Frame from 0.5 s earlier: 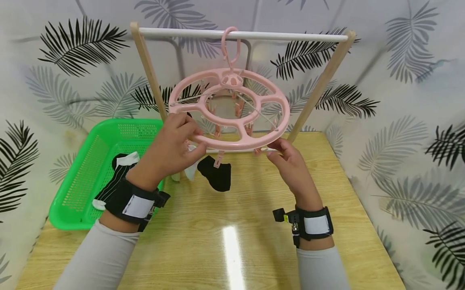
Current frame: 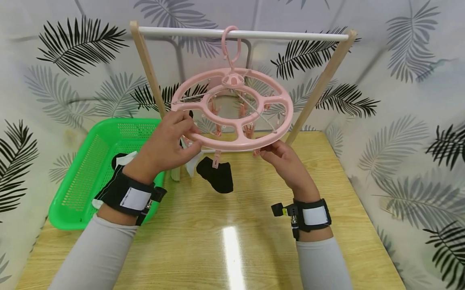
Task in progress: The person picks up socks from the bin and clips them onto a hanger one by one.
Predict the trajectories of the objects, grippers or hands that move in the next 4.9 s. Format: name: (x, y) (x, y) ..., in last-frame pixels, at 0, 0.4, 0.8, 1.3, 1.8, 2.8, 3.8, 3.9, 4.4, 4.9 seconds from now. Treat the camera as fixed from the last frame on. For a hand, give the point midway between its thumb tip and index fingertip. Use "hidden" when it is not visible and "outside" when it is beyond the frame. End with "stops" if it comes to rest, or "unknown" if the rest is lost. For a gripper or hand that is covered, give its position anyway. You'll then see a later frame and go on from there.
black sock with white stripes: (110, 182) (110, 182) (110, 182) (110, 182) (119, 182) (126, 181) (139, 168) (140, 165) (166, 184) (205, 200)
left hand: (202, 140) (200, 138) (199, 139) (201, 136) (163, 125) (133, 165) (145, 147) (147, 145) (168, 165) (207, 184)
right hand: (257, 146) (255, 151) (254, 157) (257, 157) (256, 158) (250, 159) (248, 159) (248, 160) (247, 159) (244, 159)

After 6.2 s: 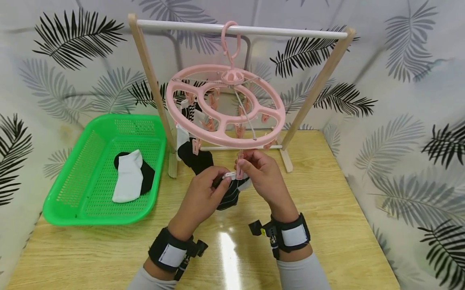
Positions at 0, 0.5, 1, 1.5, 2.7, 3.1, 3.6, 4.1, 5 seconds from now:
black sock with white stripes: (230, 192) (228, 191) (229, 191) (235, 190) (210, 175) stops
left hand: (232, 176) (221, 165) (229, 141) (230, 143) (220, 149) (215, 148) (212, 146) stops
right hand: (239, 159) (237, 160) (238, 161) (238, 161) (271, 154) (256, 146) (255, 155) (258, 152) (253, 160)

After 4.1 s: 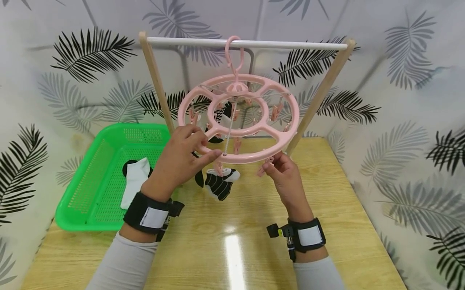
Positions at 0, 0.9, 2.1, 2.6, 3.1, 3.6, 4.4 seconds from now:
white sock: (135, 181) (135, 181) (135, 181) (137, 183) (139, 180) (142, 178) (155, 175)
left hand: (215, 153) (214, 152) (163, 145) (142, 164) unknown
right hand: (262, 159) (257, 166) (257, 168) (257, 168) (256, 169) stops

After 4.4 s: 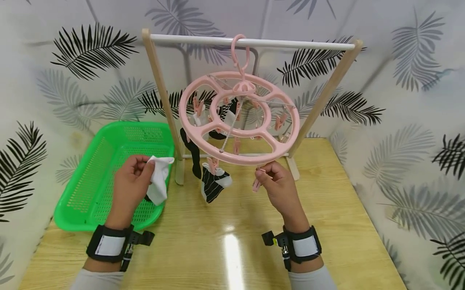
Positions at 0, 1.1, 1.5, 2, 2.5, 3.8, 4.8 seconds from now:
white sock: (158, 178) (233, 210) (239, 208) (241, 208) (241, 207) (236, 202) (219, 186)
left hand: (161, 159) (234, 191) (240, 188) (242, 185) (242, 184) (233, 157) (223, 160)
right hand: (256, 171) (252, 172) (253, 172) (252, 173) (249, 174) stops

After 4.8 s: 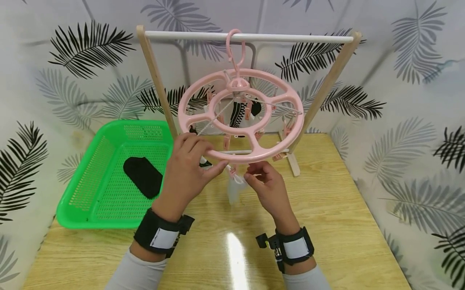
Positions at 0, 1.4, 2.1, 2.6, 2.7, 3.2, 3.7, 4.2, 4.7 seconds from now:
left hand: (221, 157) (210, 156) (209, 157) (208, 154) (208, 153) (186, 145) (155, 154) (139, 161) (137, 158)
right hand: (246, 169) (268, 157) (265, 164) (264, 168) stops

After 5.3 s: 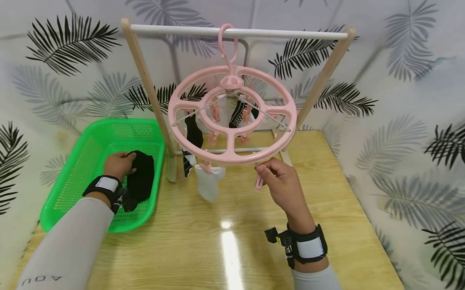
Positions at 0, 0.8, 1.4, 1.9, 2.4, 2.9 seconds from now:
black sock: (141, 176) hidden (193, 204) (231, 204) (241, 206) (240, 203)
left hand: (142, 151) (160, 159) (200, 183) (232, 187) (239, 187) (237, 185)
right hand: (256, 167) (253, 166) (251, 167) (248, 168) (247, 170) (245, 172)

